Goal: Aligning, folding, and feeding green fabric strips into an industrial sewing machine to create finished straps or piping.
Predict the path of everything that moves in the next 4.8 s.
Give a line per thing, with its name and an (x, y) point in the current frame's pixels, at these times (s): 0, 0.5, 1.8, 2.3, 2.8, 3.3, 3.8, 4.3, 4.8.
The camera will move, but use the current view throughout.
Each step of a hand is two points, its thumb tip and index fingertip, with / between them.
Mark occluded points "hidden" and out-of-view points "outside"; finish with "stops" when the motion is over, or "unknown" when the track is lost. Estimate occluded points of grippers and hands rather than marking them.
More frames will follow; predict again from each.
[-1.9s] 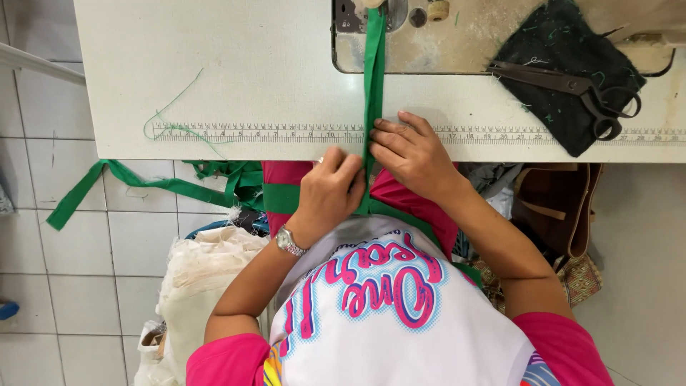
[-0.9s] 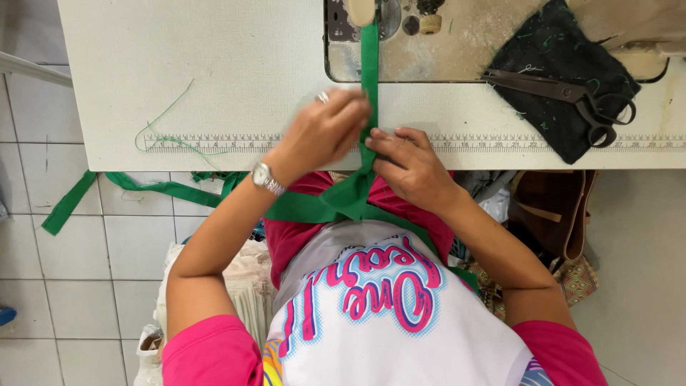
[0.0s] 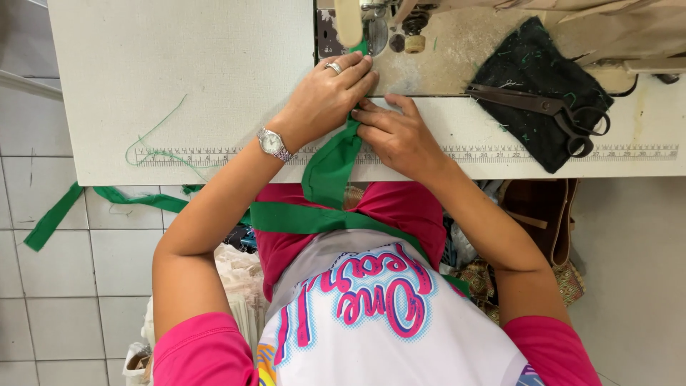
short folded green fabric strip: (345, 134) (346, 124) (346, 142) (350, 108) (356, 105) (356, 106) (355, 103) (340, 131) (345, 126)
large black scissors: (549, 106) (549, 106) (549, 106) (541, 112) (547, 105) (453, 93) (459, 95) (534, 118) (552, 93)
left hand: (365, 86)/(374, 75) (349, 71)/(372, 57) (351, 176)/(327, 136) (380, 135)/(351, 135) (352, 106)/(351, 113) (353, 109)/(352, 109) (355, 111)/(354, 112) (388, 232)/(378, 223) (333, 167)/(320, 149)
right hand: (365, 128)/(359, 131) (364, 94)/(359, 97) (365, 146)/(368, 140) (497, 103)/(505, 73) (524, 88)/(515, 69) (376, 88)/(399, 84) (386, 78)/(405, 83) (468, 81)/(480, 91) (429, 161)/(416, 135)

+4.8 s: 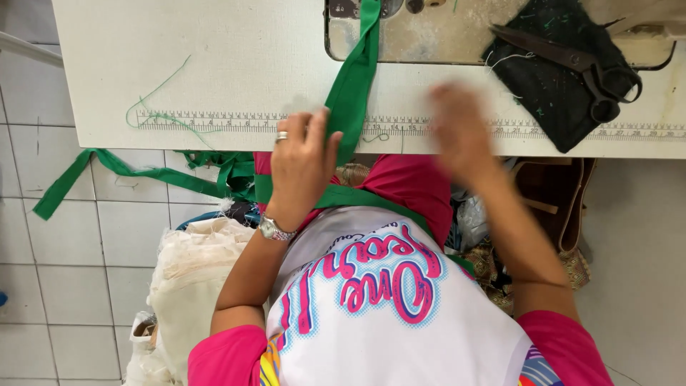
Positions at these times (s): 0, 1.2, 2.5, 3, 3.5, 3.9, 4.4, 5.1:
short folded green fabric strip: (352, 88) (363, 114) (366, 111) (367, 100) (366, 90) (358, 90) (360, 69) (360, 68)
left hand: (338, 133)/(325, 113) (361, 164)/(348, 131) (356, 95)/(360, 96) (352, 48)/(367, 41) (361, 48)/(378, 32) (367, 35)/(377, 30) (352, 25)/(369, 13) (335, 7)/(327, 21)
right hand: (440, 129)/(427, 101) (369, 140)/(352, 131) (370, 149)/(366, 150) (373, 136)/(367, 142) (377, 108)/(368, 109) (371, 72)/(369, 75) (381, 49)/(372, 47) (381, 58)/(373, 39)

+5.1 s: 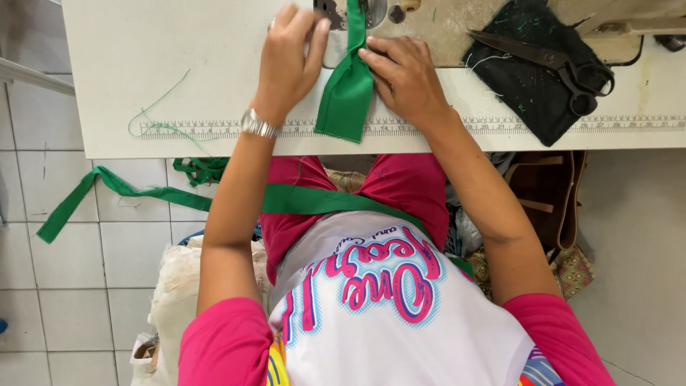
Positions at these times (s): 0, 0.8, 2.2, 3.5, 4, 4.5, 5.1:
short folded green fabric strip: (349, 77) (348, 93) (355, 86) (357, 77) (353, 50) (356, 48) (358, 43)
left hand: (323, 22)/(317, 36) (354, 132)/(344, 121) (345, 135)/(350, 127) (349, 63)/(363, 53) (360, 57)/(368, 50) (351, 40)/(351, 47) (350, 58)/(350, 52)
right hand: (368, 67)/(360, 50) (360, 125)/(350, 114) (359, 135)/(359, 133) (364, 122)/(364, 131) (358, 81)/(359, 91) (361, 75)/(367, 73) (368, 70)/(374, 59)

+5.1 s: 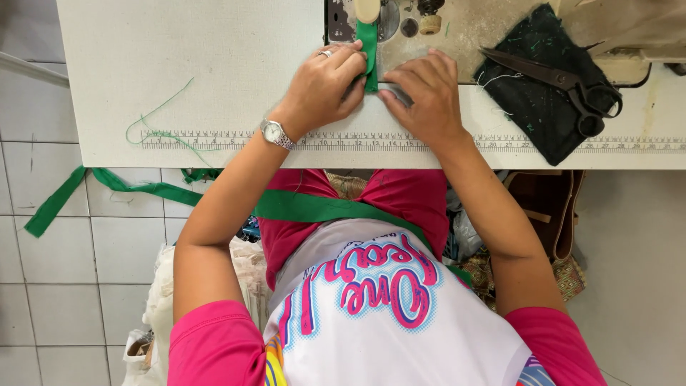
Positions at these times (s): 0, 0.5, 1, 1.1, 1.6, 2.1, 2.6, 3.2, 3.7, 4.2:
short folded green fabric strip: (369, 59) (366, 49) (368, 56) (367, 59) (367, 60) (367, 47) (370, 39) (362, 23) (355, 8) (355, 8)
long green fabric strip: (292, 206) (292, 206) (292, 206) (292, 206) (292, 206) (292, 206) (292, 206) (292, 206) (292, 206) (273, 211)
left hand: (361, 76)/(361, 70) (360, 74)/(360, 68) (366, 87)/(366, 83) (362, 88)/(363, 84) (356, 95)/(368, 82) (353, 86)/(371, 56) (354, 79)/(368, 48) (366, 52)/(369, 7) (104, 125)/(77, 104) (334, 217)/(332, 197)
right hand: (378, 88)/(385, 78) (372, 74)/(368, 73) (382, 98)/(374, 92) (383, 98)/(373, 92) (382, 99)/(372, 92) (393, 78)/(377, 72) (392, 76)/(377, 60) (377, 83)/(377, 47) (370, 211)/(371, 198) (332, 232)/(330, 221)

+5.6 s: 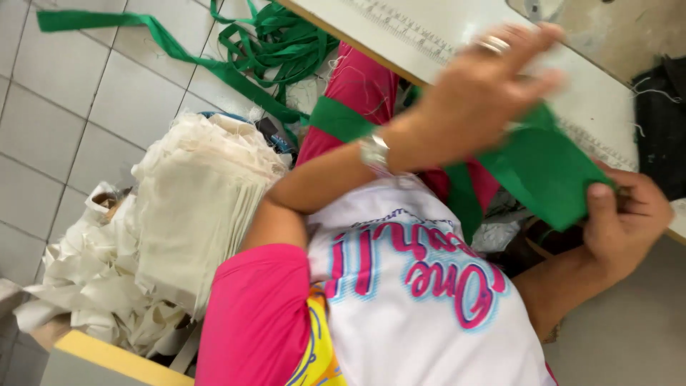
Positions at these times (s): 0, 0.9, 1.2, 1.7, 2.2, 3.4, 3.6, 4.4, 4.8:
long green fabric strip: (525, 161) (503, 128) (515, 121) (523, 124) (522, 135) (488, 173) (516, 184) (424, 154) (464, 162)
large black scissors: hidden outside (652, 173) (607, 166) outside outside stops
left hand: (515, 90)/(556, 77) (538, 109)/(540, 123) (548, 138)/(516, 146) (547, 156)/(545, 160) (537, 144)/(558, 118) (302, 88)/(314, 74) (418, 162)/(436, 134) (405, 39)/(402, 78) (470, 110)/(461, 114)
right hand: (595, 184)/(600, 170) outside (610, 152)/(620, 151) (558, 145)/(578, 141) outside unknown

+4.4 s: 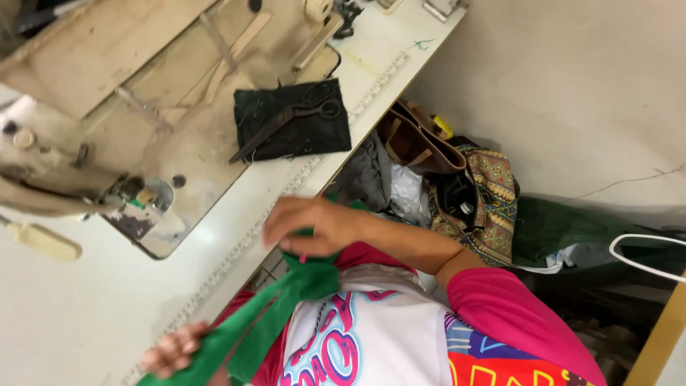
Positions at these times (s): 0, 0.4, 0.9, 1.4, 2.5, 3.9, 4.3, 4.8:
long green fabric strip: (273, 306) (289, 271) (298, 253) (297, 248) (291, 261) (233, 287) (230, 280) (227, 279)
left hand: (141, 371)/(170, 378) (219, 306)/(222, 311) (212, 282)/(209, 286) (210, 278)/(206, 282) (224, 268)/(228, 276) (169, 290)/(177, 286) (172, 272)/(172, 277) (207, 289)/(185, 268)
right hand: (283, 242)/(268, 243) (395, 27)/(388, 19) outside outside (380, 6)/outside (237, 256)/(215, 255) (239, 254)/(215, 263) (243, 285)/(227, 270)

